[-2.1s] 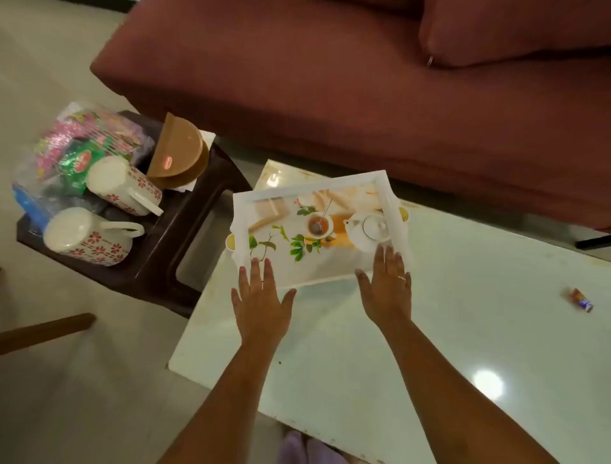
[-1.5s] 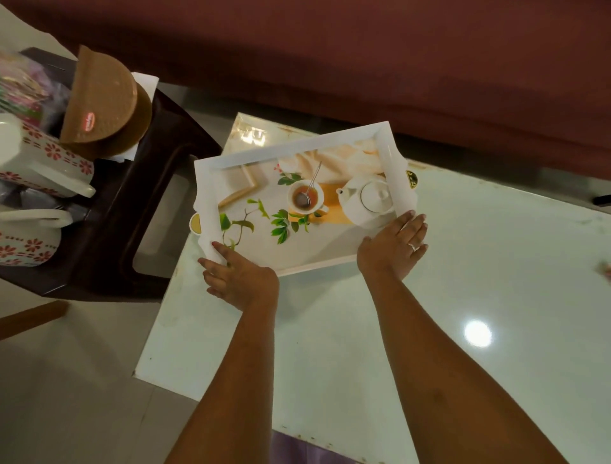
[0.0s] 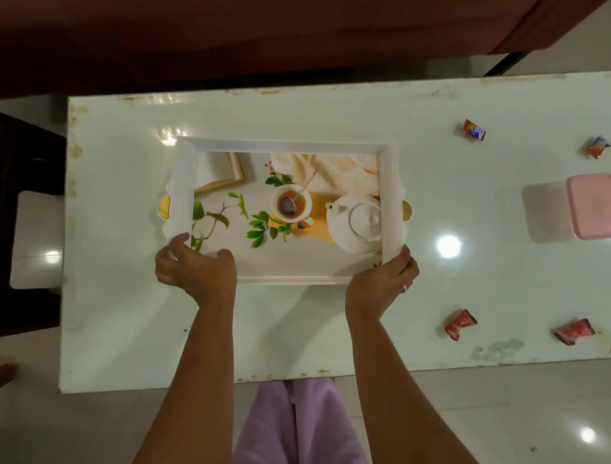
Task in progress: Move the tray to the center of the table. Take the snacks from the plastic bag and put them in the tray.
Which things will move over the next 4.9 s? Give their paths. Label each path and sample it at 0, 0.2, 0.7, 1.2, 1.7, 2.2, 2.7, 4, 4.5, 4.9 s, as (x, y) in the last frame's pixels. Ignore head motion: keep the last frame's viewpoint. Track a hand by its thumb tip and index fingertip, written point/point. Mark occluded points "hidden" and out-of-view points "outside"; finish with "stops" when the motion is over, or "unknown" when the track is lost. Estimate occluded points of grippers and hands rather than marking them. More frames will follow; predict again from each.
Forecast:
white tray with tea print: (286, 211) (261, 212) (224, 227) (248, 226) stops
clear zip bag with blue seal: outside outside outside outside outside outside outside outside (15, 290) (27, 300)
left hand: (215, 253)/(181, 238) (189, 252)/(151, 242) (148, 274)/(110, 267) (101, 273)/(34, 246) outside outside outside outside outside outside
right hand: (378, 271)/(402, 247) (354, 270)/(377, 244) (309, 276)/(329, 247) (143, 277)/(151, 227) outside outside outside outside outside outside

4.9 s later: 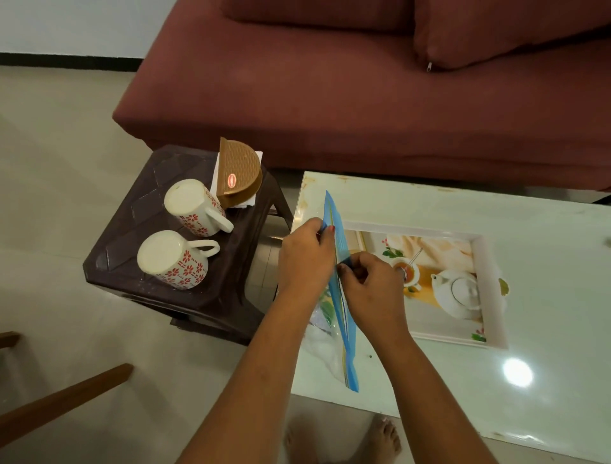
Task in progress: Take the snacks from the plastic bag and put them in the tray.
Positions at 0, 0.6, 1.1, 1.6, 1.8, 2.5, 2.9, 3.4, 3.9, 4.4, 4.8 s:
clear zip bag with blue seal: (329, 292) (333, 304) (336, 308) (333, 304) (326, 305) (331, 309) (333, 308) (332, 288) (325, 258) (323, 255) (333, 268)
left hand: (331, 221)/(329, 233) (347, 241)/(337, 244) (351, 243)/(334, 241) (345, 234)/(337, 240) (343, 217)/(339, 225) (348, 221)/(332, 218) (348, 226)/(338, 234) (328, 232)/(319, 237) (288, 240)/(285, 249) (280, 235)/(279, 248) (298, 248)/(296, 263)
right hand: (344, 264)/(338, 265) (358, 236)/(352, 236) (364, 239)/(358, 243) (359, 233)/(353, 237) (351, 230)/(347, 237) (358, 223)/(360, 225) (351, 237)/(354, 258) (341, 251)/(350, 267) (358, 253)/(370, 256) (365, 250)/(391, 217) (332, 272)/(339, 265)

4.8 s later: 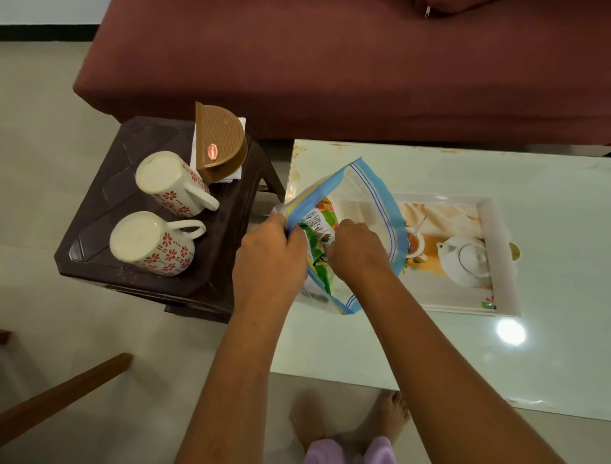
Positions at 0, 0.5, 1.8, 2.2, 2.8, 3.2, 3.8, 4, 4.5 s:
clear zip bag with blue seal: (334, 239) (333, 234) (381, 228) (377, 228) (375, 230) (375, 232) (370, 235) (366, 235) (365, 236)
pink snack packet: (323, 222) (355, 224) (465, 254) (461, 259) (486, 285) (494, 285) (498, 281) stops
green soya sticks packet: (316, 254) (323, 258) (372, 231) (374, 232) (378, 232) (379, 233) (375, 233) (377, 235) (361, 248)
left hand: (294, 218)/(293, 236) (307, 201)/(306, 218) (401, 219)/(403, 235) (404, 228)/(408, 243) (410, 235)/(411, 246) (416, 241)/(412, 250) (409, 247)/(398, 256) (405, 248)/(397, 255) (388, 239)/(381, 250)
right hand: (333, 245)/(341, 236) (377, 224)/(379, 229) (434, 263)/(448, 242) (440, 269)/(495, 275) (517, 275)/(510, 245) (444, 292)/(455, 261) (468, 250)/(460, 234) (413, 258)/(388, 229) (377, 249)/(368, 238)

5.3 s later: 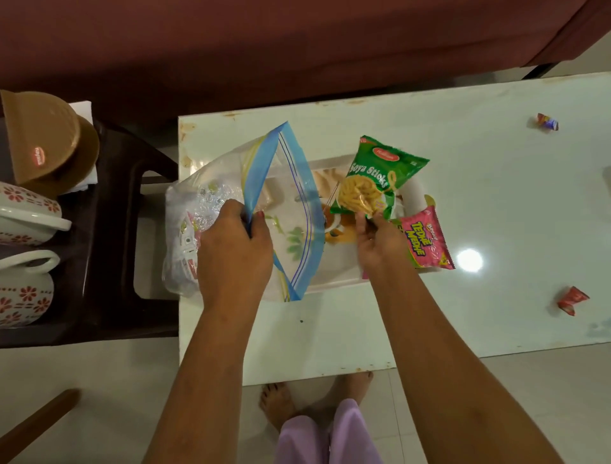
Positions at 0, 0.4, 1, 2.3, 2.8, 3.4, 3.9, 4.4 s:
clear zip bag with blue seal: (241, 215) (247, 215) (251, 217) (260, 219) (259, 220) (245, 221) (214, 240) (195, 242)
green soya sticks packet: (376, 179) (375, 181) (383, 174) (394, 178) stops
pink snack packet: hidden hidden hidden (227, 236) (223, 237) (194, 246) (133, 267) (150, 259)
pink snack packet: hidden hidden hidden (220, 195) (217, 194) (204, 207) (170, 212) (160, 213)
left hand: (256, 206)/(252, 221) (262, 207)/(256, 222) (272, 212)/(267, 226) (293, 218)/(289, 230) (294, 221)/(290, 234) (279, 232)/(277, 217) (237, 247)/(233, 213) (219, 235)/(188, 187)
right hand: (373, 210)/(369, 204) (373, 203)/(370, 208) (345, 201)/(360, 168) (395, 184)/(442, 159) (362, 234)/(411, 206) (338, 223)/(337, 202) (215, 241)/(192, 247) (234, 227)/(221, 231)

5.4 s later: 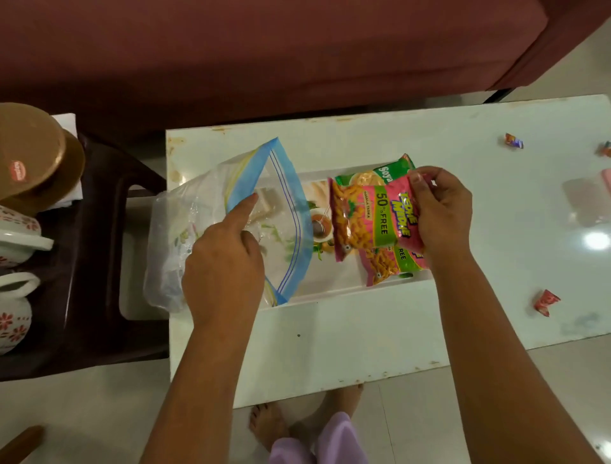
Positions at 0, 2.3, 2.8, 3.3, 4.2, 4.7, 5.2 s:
clear zip bag with blue seal: (229, 228) (186, 271) (180, 268) (198, 252) (218, 236) (229, 238) (251, 223)
pink snack packet: (377, 214) (364, 256) stops
pink snack packet: (191, 244) (171, 266) (229, 252) (345, 200) (352, 196) (352, 194) (359, 197)
left hand: (241, 224)/(246, 189) (208, 270)/(185, 229) (193, 265)/(193, 239) (217, 256)/(224, 226) (248, 228)/(248, 205) (259, 231)/(260, 206) (271, 207)/(275, 173)
right hand: (414, 178)/(407, 182) (211, 264)/(204, 273) (261, 260)/(256, 246) (385, 196)/(379, 206) (377, 194)/(388, 195) (322, 222)/(330, 188) (311, 235)/(348, 165)

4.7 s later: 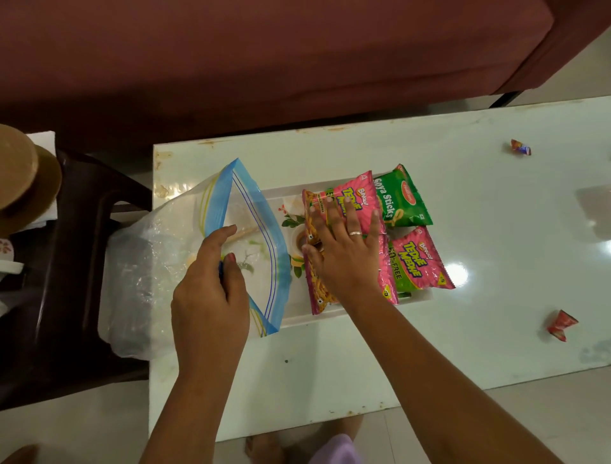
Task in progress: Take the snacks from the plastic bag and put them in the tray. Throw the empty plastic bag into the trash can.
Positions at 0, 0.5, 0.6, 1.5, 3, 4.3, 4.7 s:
clear zip bag with blue seal: (196, 263) (207, 252) (227, 219) hidden hidden hidden hidden
left hand: (229, 255)/(231, 227) (230, 233)/(234, 195) (231, 217)/(234, 160) unknown
right hand: (309, 239)/(317, 202) (287, 259)/(327, 181) (268, 239)/(313, 177) unknown

